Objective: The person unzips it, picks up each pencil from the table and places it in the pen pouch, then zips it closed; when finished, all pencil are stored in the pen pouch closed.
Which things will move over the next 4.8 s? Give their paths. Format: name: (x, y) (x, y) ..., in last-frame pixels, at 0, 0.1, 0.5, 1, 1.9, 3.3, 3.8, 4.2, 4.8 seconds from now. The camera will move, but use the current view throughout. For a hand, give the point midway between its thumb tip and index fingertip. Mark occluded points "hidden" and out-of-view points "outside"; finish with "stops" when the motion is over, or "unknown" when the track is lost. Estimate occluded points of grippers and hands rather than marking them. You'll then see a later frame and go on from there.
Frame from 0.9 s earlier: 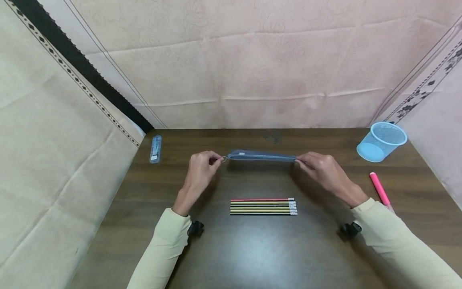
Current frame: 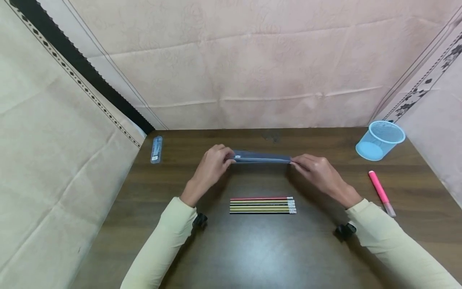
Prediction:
left hand: (232, 159) (235, 159) (240, 156) (237, 154) (237, 155) (246, 157) (246, 157) (244, 156) (242, 156)
right hand: (291, 166) (290, 166) (288, 166) (267, 194) (265, 191) (253, 153) (254, 155) (256, 176) (262, 200)

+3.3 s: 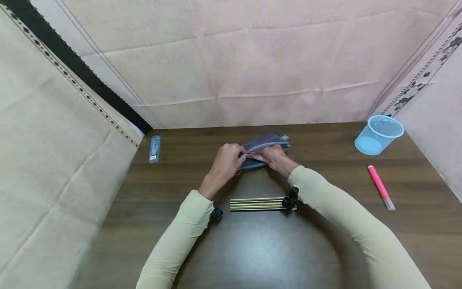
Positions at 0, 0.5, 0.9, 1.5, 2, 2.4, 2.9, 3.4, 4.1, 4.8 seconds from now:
yellow pencil: (262, 199) (262, 199) (262, 199) (262, 199) (261, 198) (259, 192) (269, 179) (253, 156) hidden hidden
right hand: (252, 150) (253, 152) (255, 173) (262, 197) (264, 198) (261, 194) (265, 178) (254, 153) (251, 146) (251, 177)

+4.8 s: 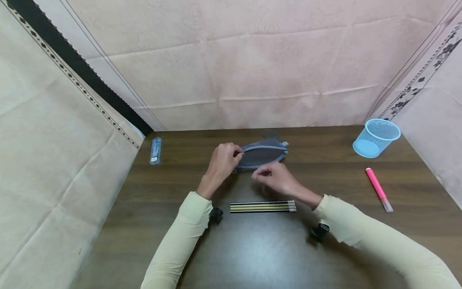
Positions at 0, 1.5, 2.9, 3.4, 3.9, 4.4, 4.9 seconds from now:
black pencil: (263, 202) (260, 200) (256, 158) hidden hidden hidden hidden
right hand: (252, 178) (261, 201) (257, 154) (254, 150) (252, 152) (252, 189) (258, 205)

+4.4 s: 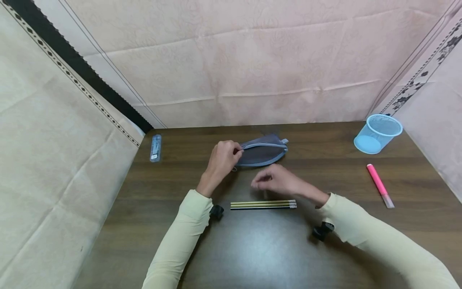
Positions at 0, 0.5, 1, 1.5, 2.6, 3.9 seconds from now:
yellow pencil: (263, 202) (263, 202) (261, 200) (262, 191) (256, 158) (252, 145)
right hand: (252, 186) (258, 201) (259, 200) (260, 191) (254, 155) (253, 149)

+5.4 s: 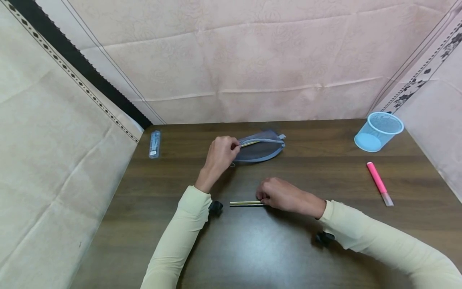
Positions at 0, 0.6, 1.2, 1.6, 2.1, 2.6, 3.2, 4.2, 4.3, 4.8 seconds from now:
yellow pencil: (261, 202) (262, 195) (268, 177) (259, 165) (254, 147) (254, 144) (253, 144) hidden hidden hidden
right hand: (261, 201) (262, 194) (265, 179) (258, 162) (252, 146) (251, 144) (248, 159) (265, 208) stops

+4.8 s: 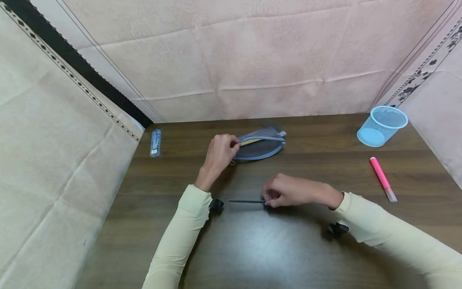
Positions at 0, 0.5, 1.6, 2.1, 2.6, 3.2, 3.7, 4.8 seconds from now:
black pencil: (263, 201) (268, 181) hidden hidden hidden hidden hidden hidden
left hand: (238, 143) (238, 143) (240, 146) (240, 148) (240, 159) (231, 165) (233, 164) unknown
right hand: (265, 203) (264, 179) (252, 144) (250, 144) (251, 170) (246, 183) (241, 172) unknown

